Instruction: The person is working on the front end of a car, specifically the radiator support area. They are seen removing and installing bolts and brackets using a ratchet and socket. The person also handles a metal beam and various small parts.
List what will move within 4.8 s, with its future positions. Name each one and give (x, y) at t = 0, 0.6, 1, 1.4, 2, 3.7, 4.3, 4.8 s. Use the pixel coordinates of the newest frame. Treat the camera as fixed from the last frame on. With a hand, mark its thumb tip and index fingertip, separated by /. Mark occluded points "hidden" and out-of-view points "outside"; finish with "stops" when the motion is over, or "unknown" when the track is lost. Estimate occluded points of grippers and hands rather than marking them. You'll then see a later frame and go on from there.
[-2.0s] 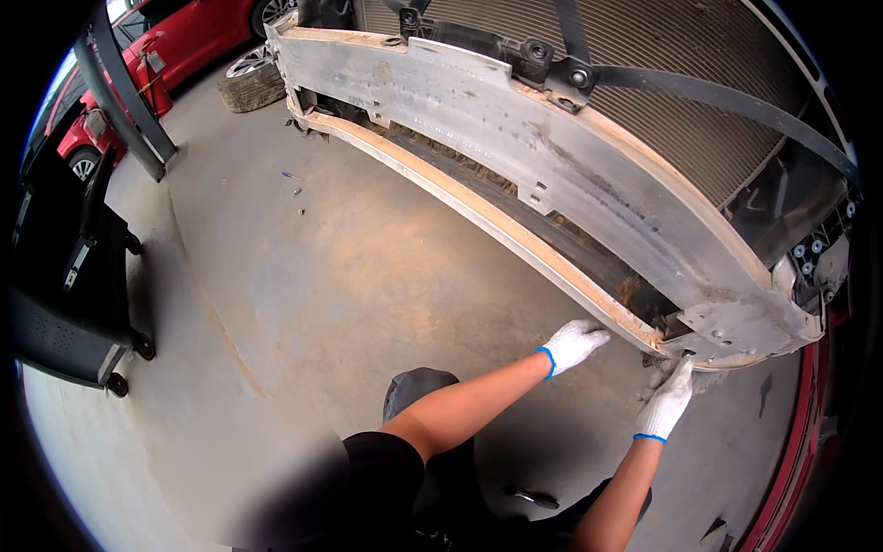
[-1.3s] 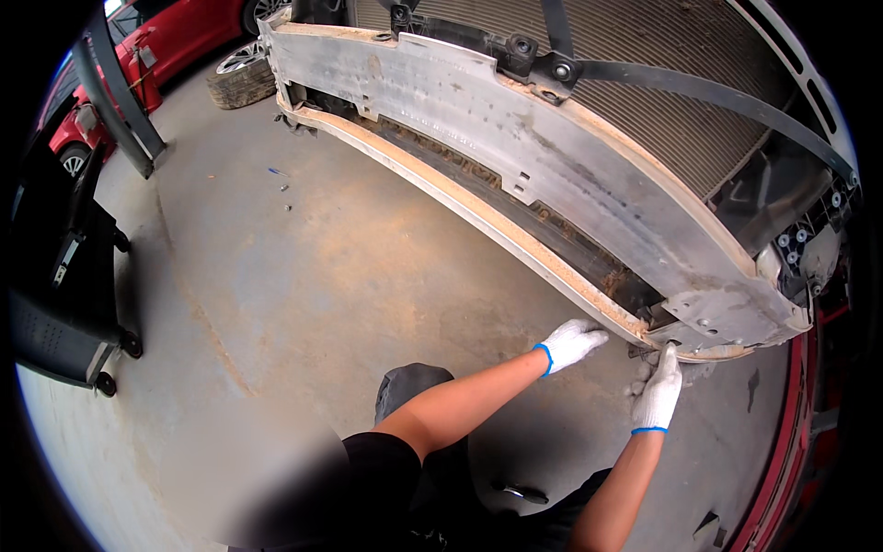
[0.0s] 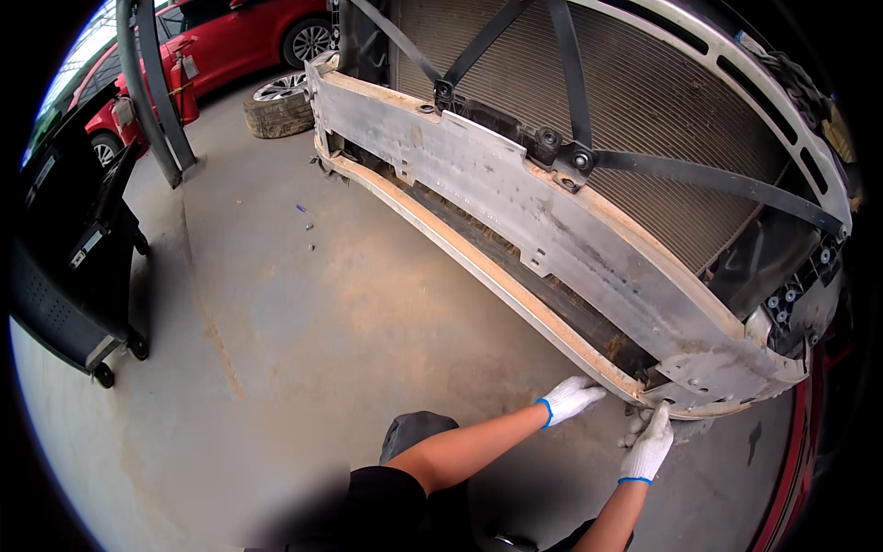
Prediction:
left hand: (603, 391)/(601, 394) (593, 386)/(591, 389) (598, 387)/(596, 390) (616, 405)/(623, 394) (615, 399)/(620, 387) (363, 159)/(348, 158) (356, 181)/(344, 169) (348, 155)/(332, 150)
right hand: (669, 404)/(649, 417) (664, 399)/(647, 411) (659, 404)/(647, 419) (661, 407)/(662, 419) (652, 415)/(650, 424) (678, 427)/(670, 435) (674, 426)/(669, 433) (672, 421)/(670, 428)

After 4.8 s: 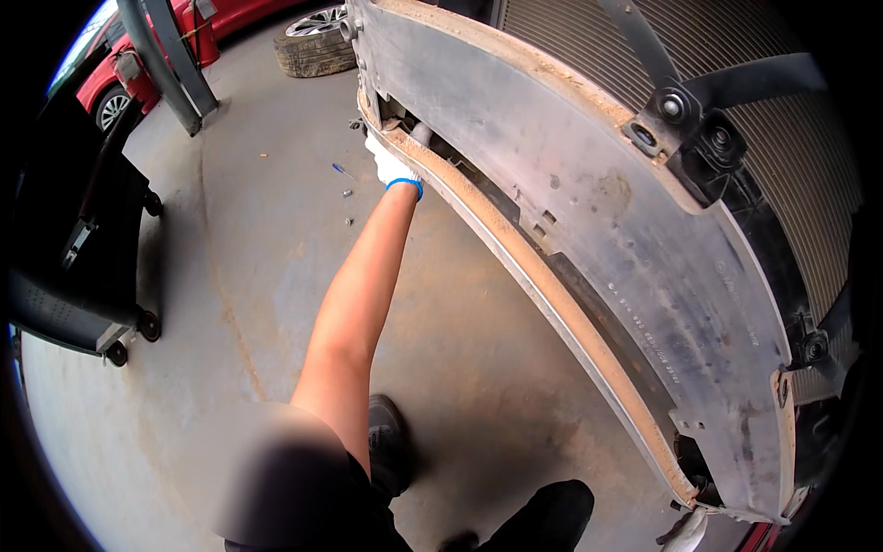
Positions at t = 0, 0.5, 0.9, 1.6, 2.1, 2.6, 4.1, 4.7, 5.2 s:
chrome socket: hidden hidden hidden (698, 494) (686, 486) (690, 494) hidden (683, 507) (689, 492)
left hand: (399, 119)/(377, 109) (407, 129)/(382, 120) (413, 131)/(381, 122) (449, 264)/(445, 263) (627, 525)/(635, 507) (631, 500)/(630, 489) (634, 508)/(628, 504) (653, 503)/(646, 497) (649, 500)/(644, 493)
right hand: (700, 494)/(695, 496) (698, 495)/(696, 497) (696, 499)/(696, 501) (690, 497)/(698, 500) (689, 489)/(661, 488) (691, 498)/(669, 499) (622, 520)/(645, 503) (678, 519)/(657, 516) (688, 501)/(667, 502)

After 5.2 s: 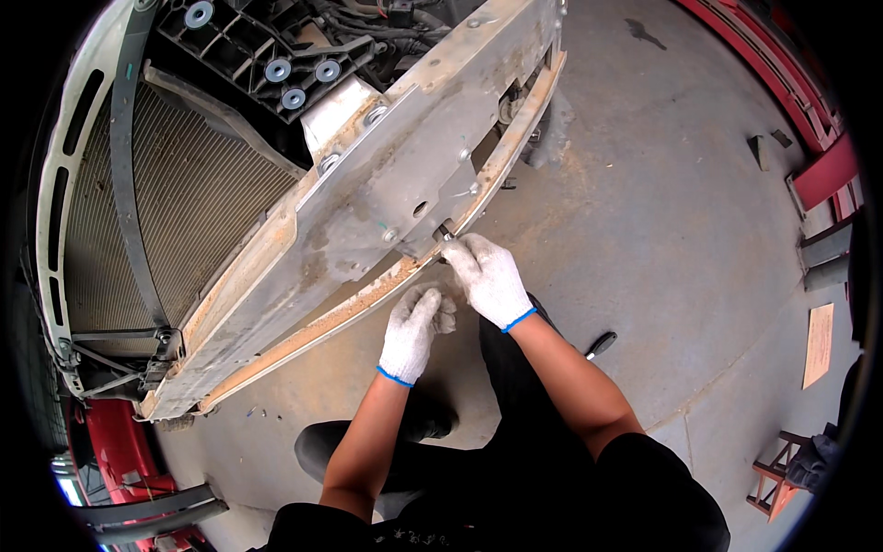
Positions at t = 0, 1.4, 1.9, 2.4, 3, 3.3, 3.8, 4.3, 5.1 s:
chrome socket: (446, 236) (455, 237) (449, 239) (450, 238) (442, 248) (448, 305) (446, 261) (447, 236) (443, 236)
left hand: (433, 294)/(441, 287) (436, 296)/(442, 288) (432, 296)/(441, 289) (429, 296)/(438, 289) (432, 296)/(441, 288) (434, 296)/(441, 292) (435, 287)/(456, 279) (428, 289)/(442, 277) (424, 284)/(439, 269)
right hand: (448, 245)/(458, 260) (444, 244)/(464, 247) (458, 233)/(450, 266) (457, 238)/(445, 264) (448, 243)/(442, 257) (440, 308)/(460, 296) (453, 273)/(451, 287) (451, 248)/(450, 269) (440, 252)/(447, 258)

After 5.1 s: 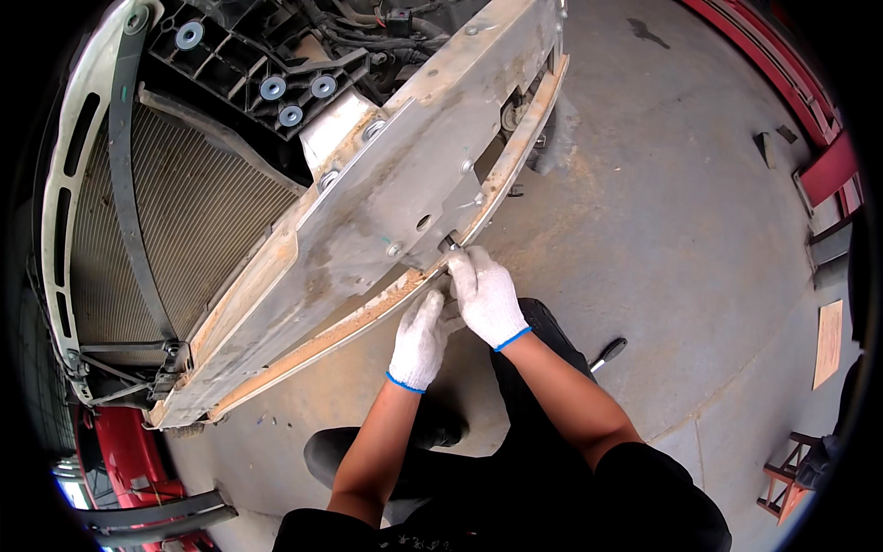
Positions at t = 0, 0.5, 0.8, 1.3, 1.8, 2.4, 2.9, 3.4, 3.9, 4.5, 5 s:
chrome socket: (451, 247) (448, 249) (455, 254) (451, 247) (467, 243) (443, 319) hidden hidden hidden hidden hidden
left hand: (433, 295)/(448, 280) (432, 299)/(448, 284) (433, 298)/(447, 283) (432, 299)/(447, 284) (436, 298)/(451, 285) (429, 300)/(448, 299) (455, 291)/(420, 238) (470, 271)/(429, 237) (478, 256)/(421, 245) (462, 299)/(452, 284) (467, 336)/(476, 322)
right hand: (449, 262)/(456, 268) (448, 262)/(450, 283) (451, 264)/(469, 267) (455, 254)/(453, 268) (462, 255)/(477, 261) (452, 287)/(458, 274) (473, 214)/(447, 209) (465, 216)/(446, 209) (483, 242)/(478, 227) (491, 217)/(483, 208) (473, 268)/(461, 234)

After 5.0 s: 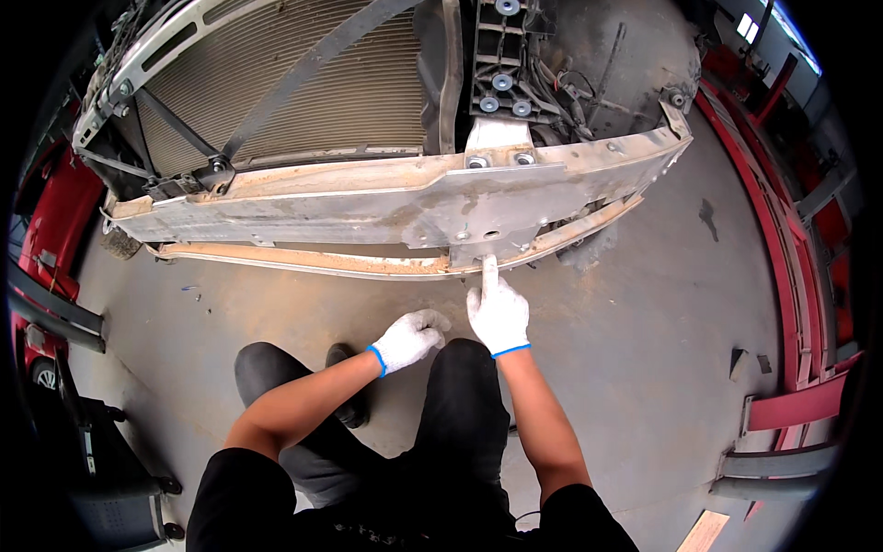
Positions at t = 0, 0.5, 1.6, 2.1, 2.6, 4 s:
left hand: (435, 337)/(447, 332) (439, 341)/(449, 336) (388, 285)/(394, 258) (389, 282)/(392, 261) (331, 251)/(323, 255) (358, 249)/(350, 262)
right hand: (477, 291)/(487, 261) (483, 271)/(496, 263) (580, 209)/(576, 208) (581, 213)/(576, 211) (652, 165)/(649, 154) (664, 135)/(684, 127)

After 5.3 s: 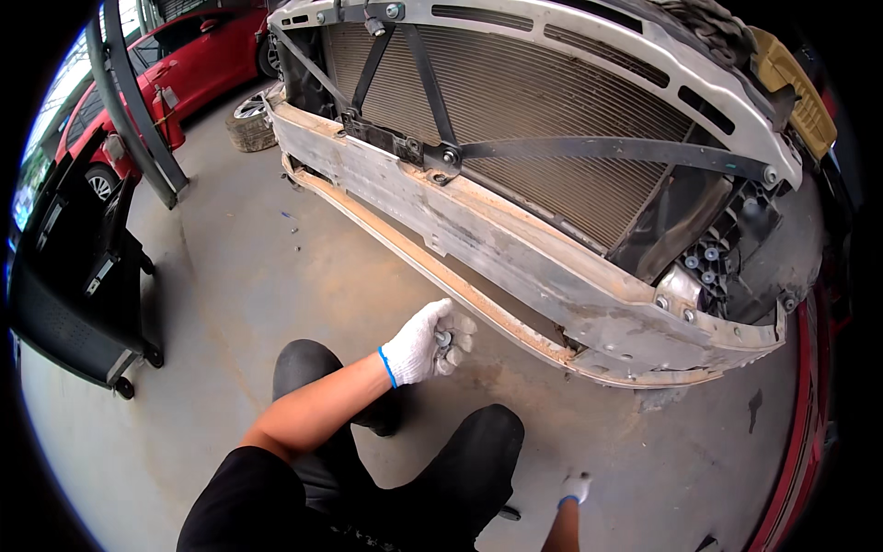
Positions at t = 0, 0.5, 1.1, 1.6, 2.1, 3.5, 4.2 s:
black-handled ratchet wrench: (508, 513) (504, 509) (500, 504) (474, 517) (472, 518) (479, 517) (477, 478)
chrome socket: (441, 353) hidden hidden hidden hidden hidden (505, 414)
left hand: (453, 309)/(466, 330) (452, 366)/(456, 380) (502, 345)/(519, 357) (785, 221)/(769, 237) (783, 207)/(771, 222) (747, 232)/(732, 258) (512, 381)/(521, 401)
right hand: (558, 476)/(574, 479) (501, 473)/(518, 475) (514, 503)/(522, 507) (486, 505)/(491, 511) (487, 509)/(492, 515) (473, 505)/(474, 509) (491, 433)/(494, 426)

